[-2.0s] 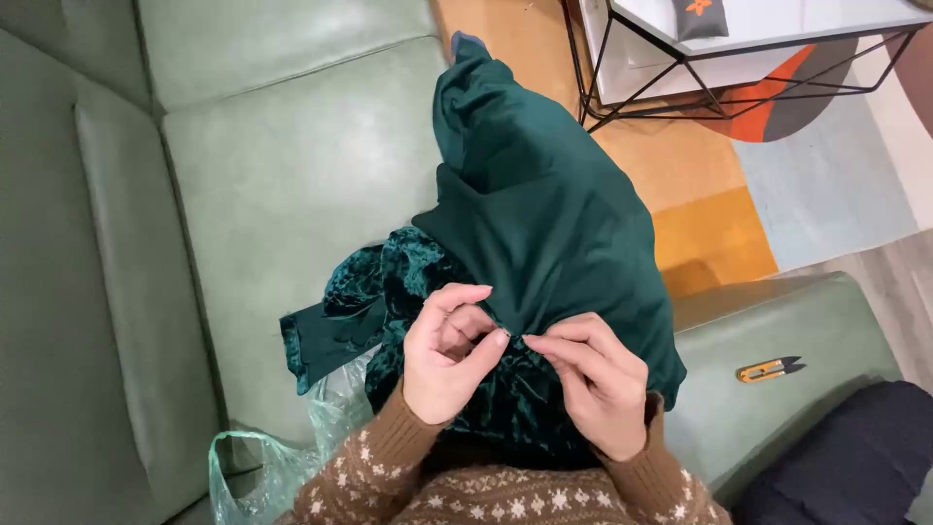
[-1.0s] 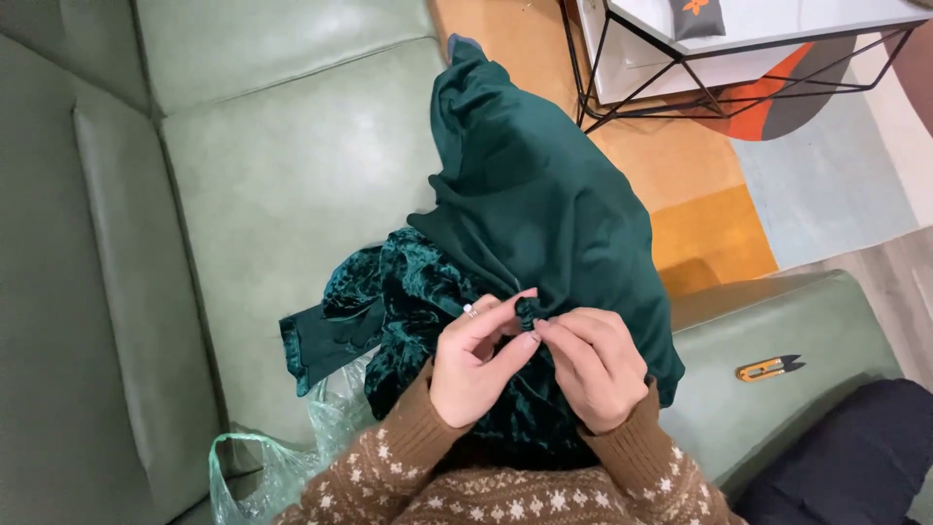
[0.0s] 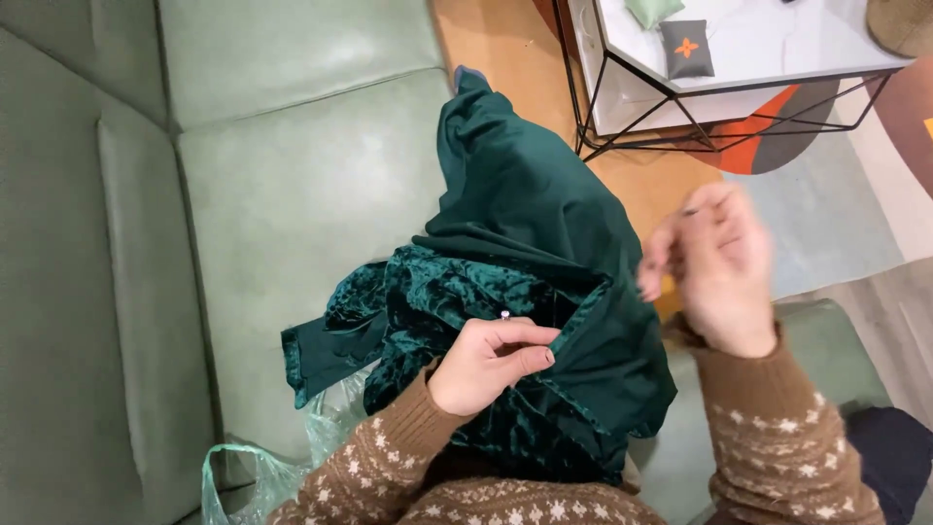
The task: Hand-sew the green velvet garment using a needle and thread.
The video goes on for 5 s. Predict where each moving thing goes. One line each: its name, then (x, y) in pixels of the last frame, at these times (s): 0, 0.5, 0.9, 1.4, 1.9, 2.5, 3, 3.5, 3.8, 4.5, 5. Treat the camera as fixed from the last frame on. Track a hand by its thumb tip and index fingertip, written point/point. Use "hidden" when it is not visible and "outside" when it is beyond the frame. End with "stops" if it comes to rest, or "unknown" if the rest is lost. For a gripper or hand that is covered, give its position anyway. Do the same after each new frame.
green velvet garment: (503, 289) (505, 288) (499, 286) (511, 299) (570, 290) (514, 283) (525, 279) (514, 273) stops
sewing needle with thread: (685, 213) (774, 182) hidden hidden hidden (739, 475) (582, 364) (572, 359) stops
left hand: (550, 354)/(562, 333) (550, 356)/(565, 336) (558, 327)/(563, 331) (507, 247)/(539, 263) (507, 35)/(526, 52) (580, 346)/(599, 321) (559, 351)/(563, 320) (556, 352)/(561, 327) (554, 352)/(560, 323) (555, 353)/(555, 320) (558, 357)/(553, 309)
right hand: (690, 208)/(690, 209) (812, 174)/(848, 180) (648, 391)/(659, 415) (706, 396)/(693, 409) (814, 481)/(808, 492) (714, 467)/(714, 485) (589, 382)/(587, 364) (587, 385)/(581, 358) (584, 382)/(578, 358) (568, 380)/(570, 360) (566, 372)/(573, 366)

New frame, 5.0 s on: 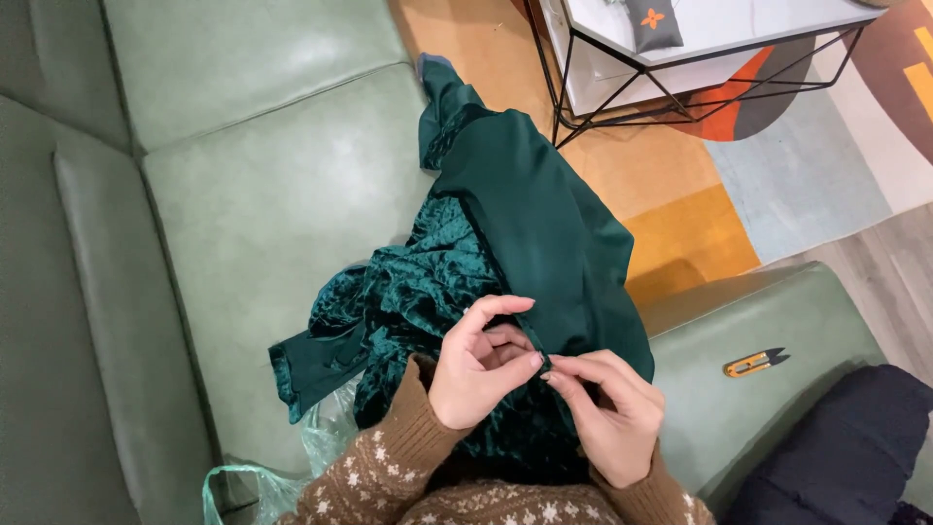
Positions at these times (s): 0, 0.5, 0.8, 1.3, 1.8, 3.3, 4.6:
sewing needle with thread: (548, 360) (537, 356) (532, 351) (531, 353) (531, 357) (519, 343) (520, 348)
left hand: (540, 356)/(531, 307) (519, 334)/(520, 310) (518, 335)/(518, 312) (521, 345)/(518, 308) (523, 348)/(520, 307) (510, 335)/(507, 298) (515, 345)/(505, 288)
right hand: (549, 370)/(555, 364) (549, 370)/(545, 353) (559, 371)/(539, 353) (555, 372)/(539, 355) (554, 367)/(541, 358) (559, 359)/(530, 347) (547, 355)/(531, 352)

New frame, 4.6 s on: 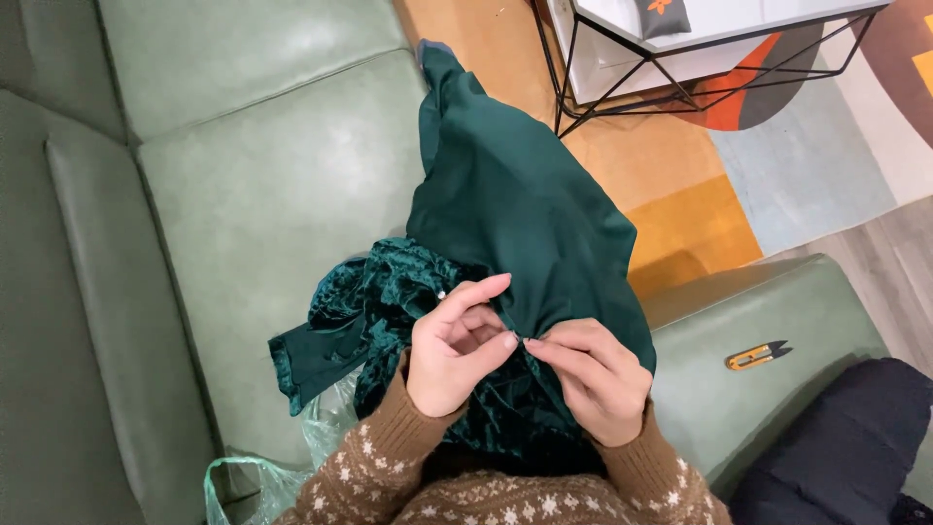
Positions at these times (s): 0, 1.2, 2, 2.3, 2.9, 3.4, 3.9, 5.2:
green velvet garment: (490, 265) (493, 277) (494, 283) (486, 285) (518, 300) (496, 284) (492, 274) (489, 262)
sewing needle with thread: (520, 340) (626, 233) (704, 183) hidden hidden hidden hidden (552, 322)
left hand: (515, 336)/(506, 279) (540, 354)/(543, 316) (545, 351)/(556, 336) (530, 334)/(548, 326) (469, 161)/(492, 177) (476, 205)/(433, 166) (555, 308)/(572, 273) (540, 315)/(537, 290)
right hand: (548, 347)/(532, 343) (622, 222)/(613, 237) (741, 180)/(747, 185) (575, 444)/(578, 467) (726, 393)/(721, 394) (679, 348)/(667, 351) (663, 366)/(654, 376) (565, 345)/(561, 326)

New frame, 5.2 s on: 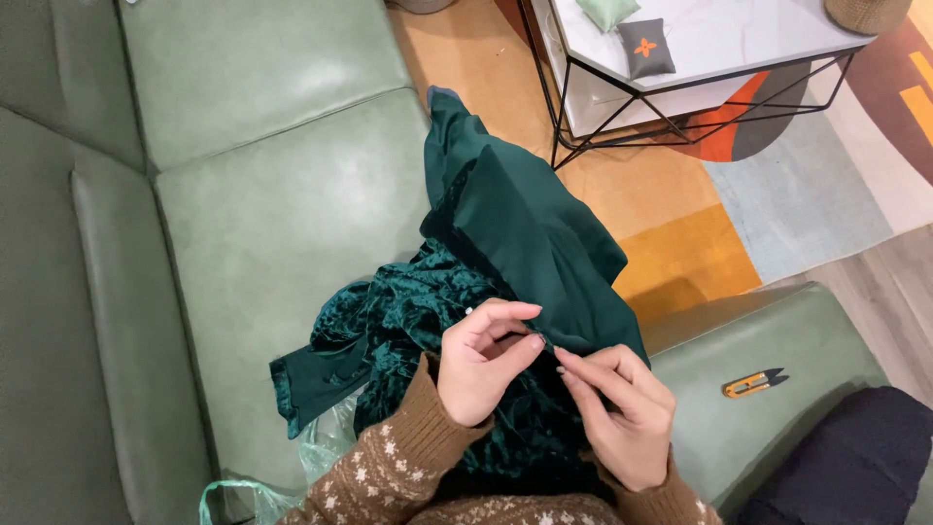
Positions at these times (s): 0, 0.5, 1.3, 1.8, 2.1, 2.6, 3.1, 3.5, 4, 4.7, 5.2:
left hand: (540, 339)/(537, 315) (537, 345)/(533, 309) (537, 346)/(533, 312) (538, 348)/(525, 300) (522, 333)/(520, 302) (523, 339)/(521, 304) (526, 343)/(524, 306) (528, 345)/(526, 308) (530, 348)/(524, 308) (518, 335)/(518, 305) (521, 339)/(514, 309)

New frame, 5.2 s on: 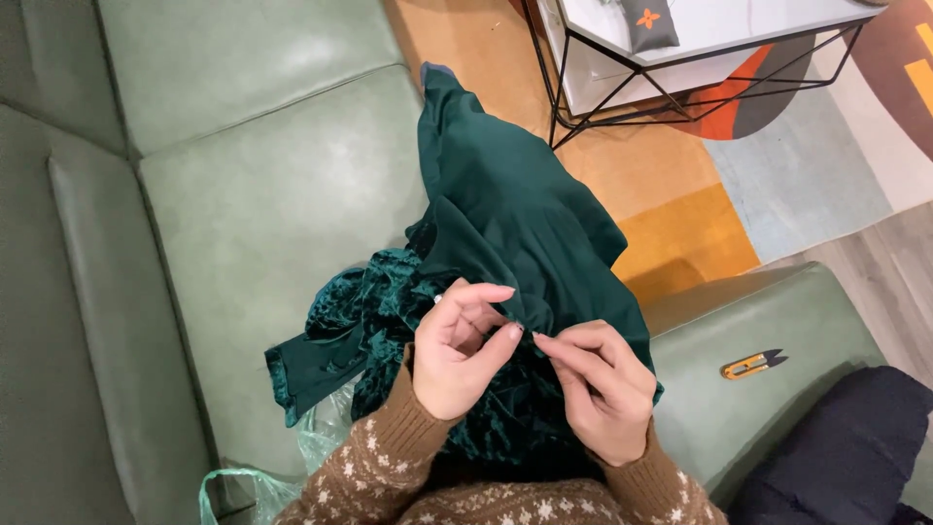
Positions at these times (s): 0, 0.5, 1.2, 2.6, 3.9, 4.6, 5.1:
green velvet garment: (488, 271) (489, 270) (491, 274) (491, 286) (482, 289) (503, 287) (501, 278)
sewing needle with thread: (531, 334) (531, 335) (526, 293) (737, 240) (595, 358) (624, 337) (556, 285)
left hand: (518, 327)/(510, 296) (521, 331)/(515, 287) (535, 330)/(536, 282) (531, 330)/(561, 331) (558, 339)/(544, 359) (522, 231)/(531, 274) (482, 239)/(464, 238)
right hand: (557, 345)/(541, 337) (549, 344)/(542, 341) (560, 327)/(551, 328) (718, 234)/(718, 245) (607, 367)/(614, 363) (624, 342)/(634, 333) (559, 286)/(556, 281)

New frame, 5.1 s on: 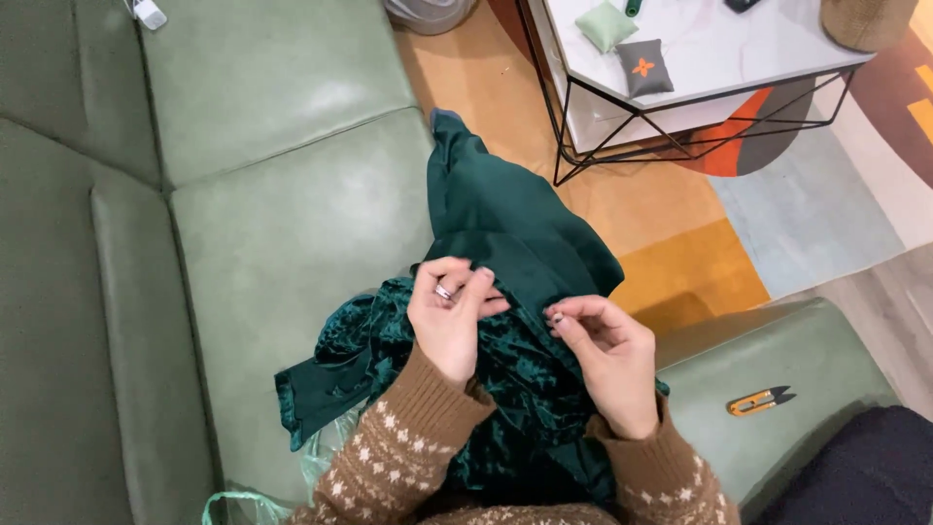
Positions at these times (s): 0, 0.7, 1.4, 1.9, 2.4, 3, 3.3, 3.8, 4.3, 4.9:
green velvet garment: (503, 309) (484, 284) stops
sewing needle with thread: (555, 316) (525, 324) (513, 335) (514, 339) (512, 341) (513, 347) (515, 349) (512, 336) (506, 336) (504, 341)
left hand: (485, 271)/(468, 270) (506, 325)/(503, 293) (506, 337)/(501, 301) (507, 340)/(500, 305) (507, 341)/(496, 308) (510, 343)/(496, 307) (513, 349)/(501, 305) (495, 327)/(490, 300) (492, 332)/(481, 299) (496, 337)/(485, 293)
right hand: (558, 318)/(555, 313) (535, 341)/(527, 323) (539, 347)/(522, 334) (540, 347)/(525, 338) (522, 359)/(520, 341) (514, 362)/(519, 347) (529, 350)/(524, 348) (530, 344)/(520, 336) (531, 345)/(515, 338) (527, 347)/(512, 342)

